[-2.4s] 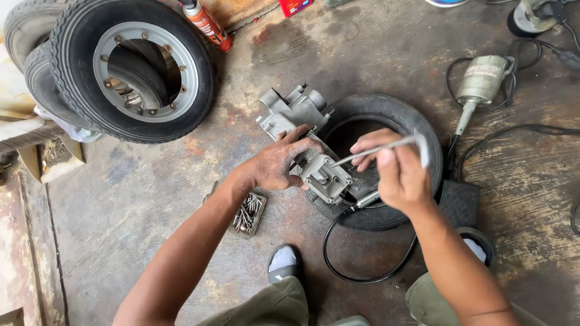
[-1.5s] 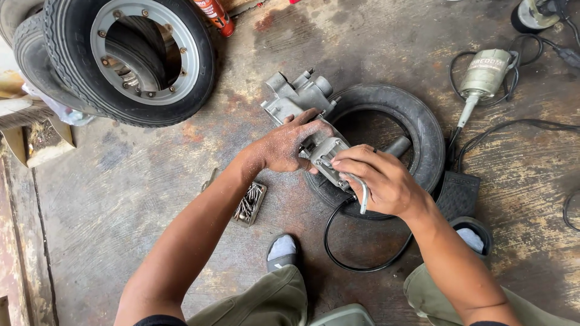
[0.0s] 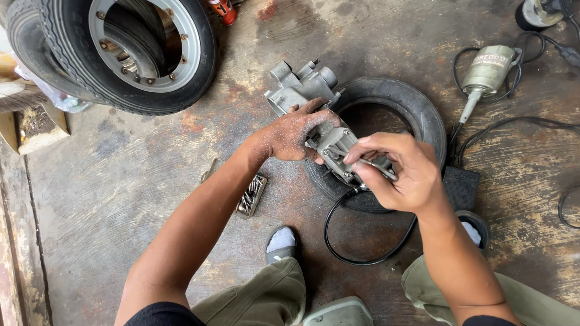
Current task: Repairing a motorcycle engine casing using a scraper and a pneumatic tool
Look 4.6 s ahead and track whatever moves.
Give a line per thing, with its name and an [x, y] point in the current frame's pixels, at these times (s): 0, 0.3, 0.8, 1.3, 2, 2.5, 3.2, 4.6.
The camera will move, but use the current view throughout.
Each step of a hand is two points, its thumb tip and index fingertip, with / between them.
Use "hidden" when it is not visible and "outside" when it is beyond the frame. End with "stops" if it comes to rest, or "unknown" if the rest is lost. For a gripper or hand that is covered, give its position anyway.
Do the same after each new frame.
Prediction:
L-shaped metal hex key: [373, 167] [373, 171] [352, 158] [366, 158] [399, 165] [404, 172] [394, 176] [404, 171]
right hand: [358, 164]/[364, 145] [383, 203]/[358, 164] [354, 170]/[335, 132] [361, 166]/[379, 145] [414, 167]/[430, 144] [410, 180]/[435, 150] [384, 179]/[395, 176] [424, 216]/[418, 177]

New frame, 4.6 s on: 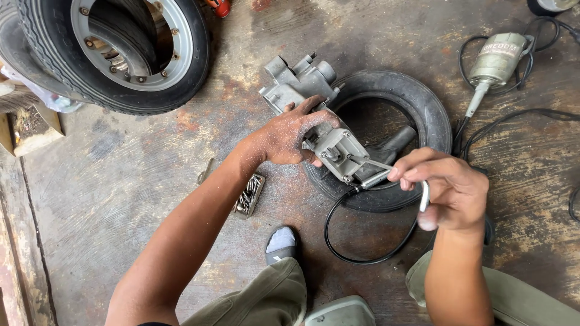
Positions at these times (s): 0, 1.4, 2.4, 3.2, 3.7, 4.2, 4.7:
L-shaped metal hex key: [399, 171] [398, 168] [394, 167] [390, 172] [398, 169] [386, 167] [389, 171]
left hand: [309, 171]/[333, 125] [318, 167]/[341, 122] [309, 169]/[339, 123] [311, 171]/[340, 124] [310, 168]/[339, 122] [312, 169]/[339, 122] [319, 166]/[343, 120]
right hand: [421, 218]/[413, 176] [410, 177]/[407, 160] [413, 155]/[414, 154] [419, 216]/[402, 181] [405, 178]/[411, 149] [388, 179]/[410, 173] [378, 180]/[388, 173]

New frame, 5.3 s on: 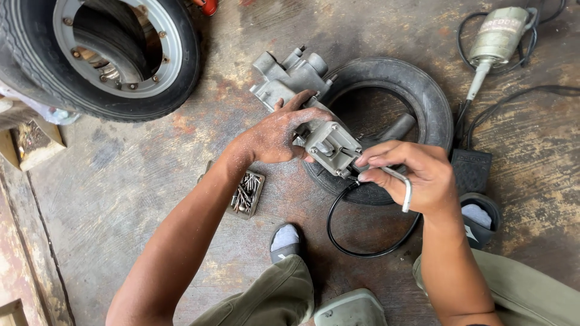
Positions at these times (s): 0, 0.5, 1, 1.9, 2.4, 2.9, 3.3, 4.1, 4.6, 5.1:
L-shaped metal hex key: [388, 171] [402, 165] [358, 164] [354, 163] [362, 135] [342, 147] [343, 143] [362, 148] [346, 161] [351, 159]
right hand: [365, 174]/[373, 167] [387, 168]/[379, 160] [339, 159]/[334, 156] [340, 163]/[335, 160] [362, 143]/[352, 149] [334, 164]/[338, 153] [331, 161]/[341, 155] [348, 147]/[332, 143] [335, 160]/[326, 152] [330, 161]/[335, 158]

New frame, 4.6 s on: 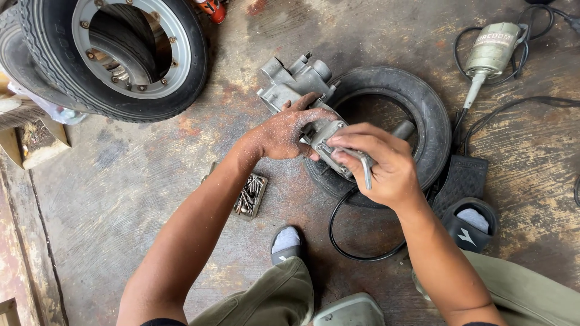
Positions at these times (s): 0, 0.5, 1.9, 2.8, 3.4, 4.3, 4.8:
L-shaped metal hex key: [354, 155] [358, 154] [360, 151] [371, 153] [380, 159] [373, 164] [390, 170]
right hand: [344, 154]/[335, 146] [338, 155]/[343, 152] [349, 143]/[343, 112] [392, 162]/[395, 143] [399, 167]/[403, 154] [398, 162]/[399, 136] [410, 187]/[420, 148]

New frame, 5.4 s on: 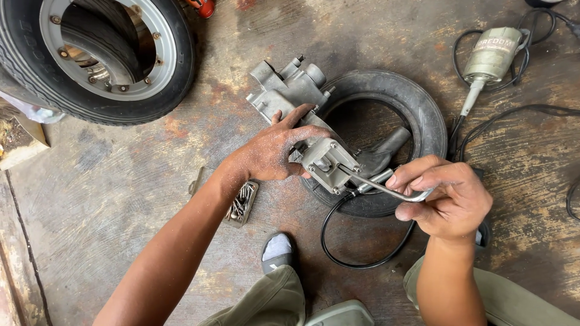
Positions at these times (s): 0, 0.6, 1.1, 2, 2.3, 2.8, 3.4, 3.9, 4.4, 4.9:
L-shaped metal hex key: [386, 190] [389, 192] [388, 189] [379, 189] [372, 185] [389, 191] [383, 182] [389, 189] [384, 184] [384, 181]
left hand: [299, 184]/[326, 135] [298, 183]/[325, 135] [300, 183]/[325, 133] [300, 185]/[328, 134] [309, 179]/[330, 133] stops
right hand: [400, 216]/[423, 185] [393, 207]/[404, 183] [391, 199]/[408, 183] [386, 189]/[398, 144] [383, 196]/[367, 188] [374, 194]/[381, 189] [368, 184]/[381, 177] [367, 188]/[379, 181] [371, 185]/[383, 182] [371, 180]/[368, 178]

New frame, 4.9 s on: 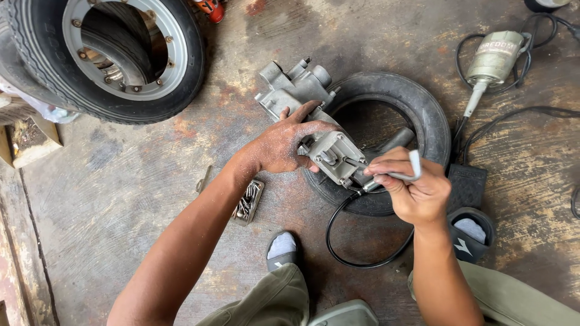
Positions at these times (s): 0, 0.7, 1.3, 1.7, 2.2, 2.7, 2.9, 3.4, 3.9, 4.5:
L-shaped metal hex key: [388, 174] [384, 177] [384, 167] [361, 173] [355, 170] [354, 164] [349, 166] [349, 170] [347, 164] [355, 170]
right hand: [375, 172]/[372, 171] [382, 177]/[376, 175] [379, 170]/[366, 164] [350, 172]/[341, 163] [339, 166]/[337, 162] [341, 168]/[339, 167] [336, 171]/[343, 165] [339, 172]/[326, 165] [338, 171]/[336, 162] [350, 168]/[338, 165]

